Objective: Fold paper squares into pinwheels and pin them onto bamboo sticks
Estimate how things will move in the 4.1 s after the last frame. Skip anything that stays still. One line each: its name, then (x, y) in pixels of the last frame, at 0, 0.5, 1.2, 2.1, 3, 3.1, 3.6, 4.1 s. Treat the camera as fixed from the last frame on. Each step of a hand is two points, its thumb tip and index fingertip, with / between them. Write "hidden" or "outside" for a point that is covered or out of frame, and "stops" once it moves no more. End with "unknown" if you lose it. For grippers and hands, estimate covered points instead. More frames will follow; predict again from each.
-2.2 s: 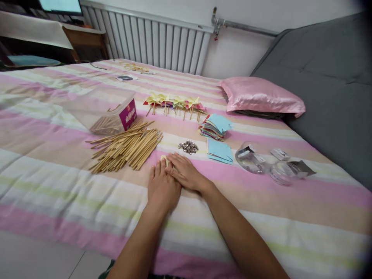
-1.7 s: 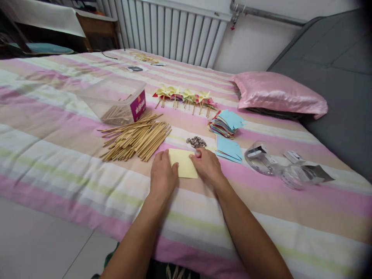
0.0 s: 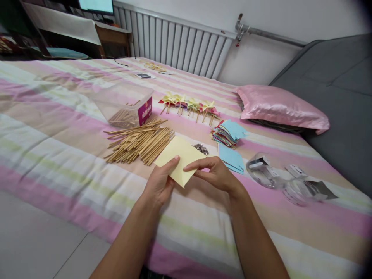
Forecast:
yellow paper square for a pinwheel: (180, 160) (190, 170) (190, 169) (189, 168) (194, 175) (195, 175) (192, 174) (183, 165)
left hand: (181, 157)/(178, 149) (190, 164)/(193, 166) (192, 167)/(194, 166) (192, 165)/(189, 160) (189, 161)/(191, 169) (195, 169)/(194, 174) (194, 172)/(191, 172) (182, 160)/(181, 155)
right hand: (192, 171)/(184, 169) (201, 174)/(199, 176) (198, 169)/(202, 173) (194, 167)/(198, 159) (197, 168)/(197, 147) (197, 170)/(194, 149) (194, 169)/(194, 146) (211, 171)/(205, 164)

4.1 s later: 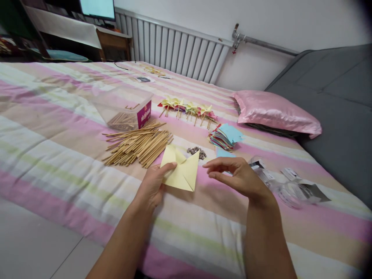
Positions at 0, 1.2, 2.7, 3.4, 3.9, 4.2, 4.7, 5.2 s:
yellow paper square for a pinwheel: (181, 168) (182, 167) (185, 166) (181, 164) (188, 166) (191, 171) stops
left hand: (180, 163)/(180, 159) (185, 164)/(184, 167) (187, 164)/(186, 167) (183, 160)/(182, 161) (190, 164)/(189, 166) (191, 168)/(192, 168) (193, 173)/(189, 170) (190, 169)/(188, 165)
right hand: (209, 174)/(202, 167) (186, 169)/(187, 173) (186, 166)/(189, 172) (184, 166)/(197, 149) (190, 162)/(196, 147) (193, 167)/(193, 150) (191, 169)/(194, 150) (193, 166)/(196, 151)

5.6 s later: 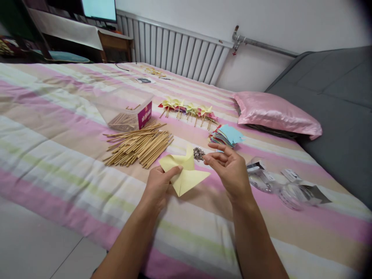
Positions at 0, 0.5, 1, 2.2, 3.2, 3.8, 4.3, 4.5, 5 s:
yellow paper square for a pinwheel: (184, 170) (177, 166) (176, 165) (182, 163) (184, 162) (180, 161) (188, 164) (191, 167) (190, 171)
left hand: (184, 166)/(182, 162) (177, 160)/(176, 156) (179, 161)/(177, 159) (183, 162)/(182, 159) (184, 163)/(184, 163) (181, 159)/(178, 157) (187, 165)/(187, 165) (189, 165)/(190, 173) (192, 173)/(189, 177)
right hand: (204, 157)/(208, 146) (195, 187)/(179, 175) (182, 178)/(181, 177) (185, 163)/(191, 169) (185, 163)/(193, 170) (183, 161)/(189, 155) (189, 163)/(189, 163) (193, 167)/(194, 169) (191, 173)/(189, 172)

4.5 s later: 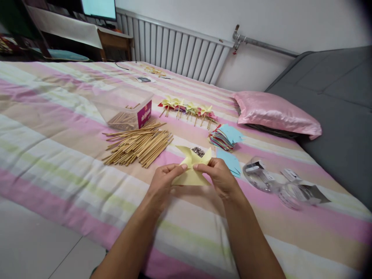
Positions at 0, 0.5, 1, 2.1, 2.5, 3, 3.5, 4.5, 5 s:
yellow paper square for a pinwheel: (191, 167) (189, 171) (187, 169) (175, 166) (175, 165) (175, 163) stops
left hand: (188, 164)/(189, 172) (192, 172)/(188, 176) (189, 170)/(186, 173) (176, 163)/(173, 162) (176, 163)/(174, 163) (177, 164)/(175, 164) (180, 162)/(177, 167) (179, 162)/(178, 168) (176, 163)/(175, 167)
right hand: (193, 166)/(193, 169) (190, 173)/(188, 171) (190, 168)/(189, 166) (191, 181)/(181, 172) (179, 178)/(173, 176) (179, 168)/(179, 172) (181, 165)/(182, 169) (181, 167)/(185, 170) (209, 159)/(204, 153)

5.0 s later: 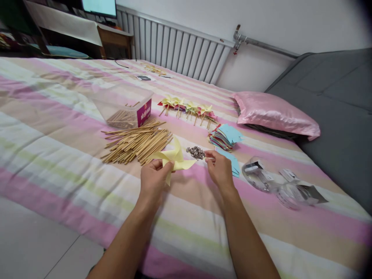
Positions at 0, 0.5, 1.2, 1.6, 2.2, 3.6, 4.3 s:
small metal pin: hidden (198, 158) (202, 157) (202, 156) (195, 165) (198, 163) (183, 169)
left hand: (176, 162)/(174, 166) (179, 164)/(177, 172) (179, 165)/(178, 173) (178, 165)/(176, 173) (178, 164)/(176, 170) (177, 163)/(176, 169) (180, 164)/(173, 175)
right hand: (208, 159)/(203, 152) (201, 162)/(196, 158) (205, 154)/(202, 155) (203, 154)/(202, 155) (195, 167)/(193, 164) (201, 165)/(197, 165) (186, 169)/(183, 170)

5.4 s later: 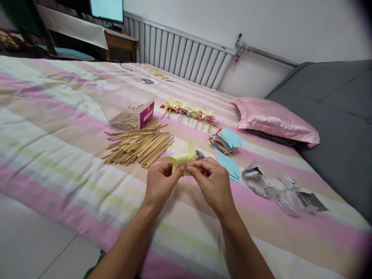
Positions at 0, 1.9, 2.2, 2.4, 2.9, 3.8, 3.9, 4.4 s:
left hand: (187, 166)/(176, 180) (187, 169)/(184, 178) (187, 171)/(186, 175) (187, 171)/(185, 174) (186, 170)/(187, 171) (185, 170)/(184, 177) (185, 171)/(184, 178) (184, 171)/(182, 180)
right hand: (189, 167)/(187, 168) (189, 167)/(197, 162) (188, 168)/(189, 159) (188, 169)/(185, 165) (188, 170)/(184, 165) stops

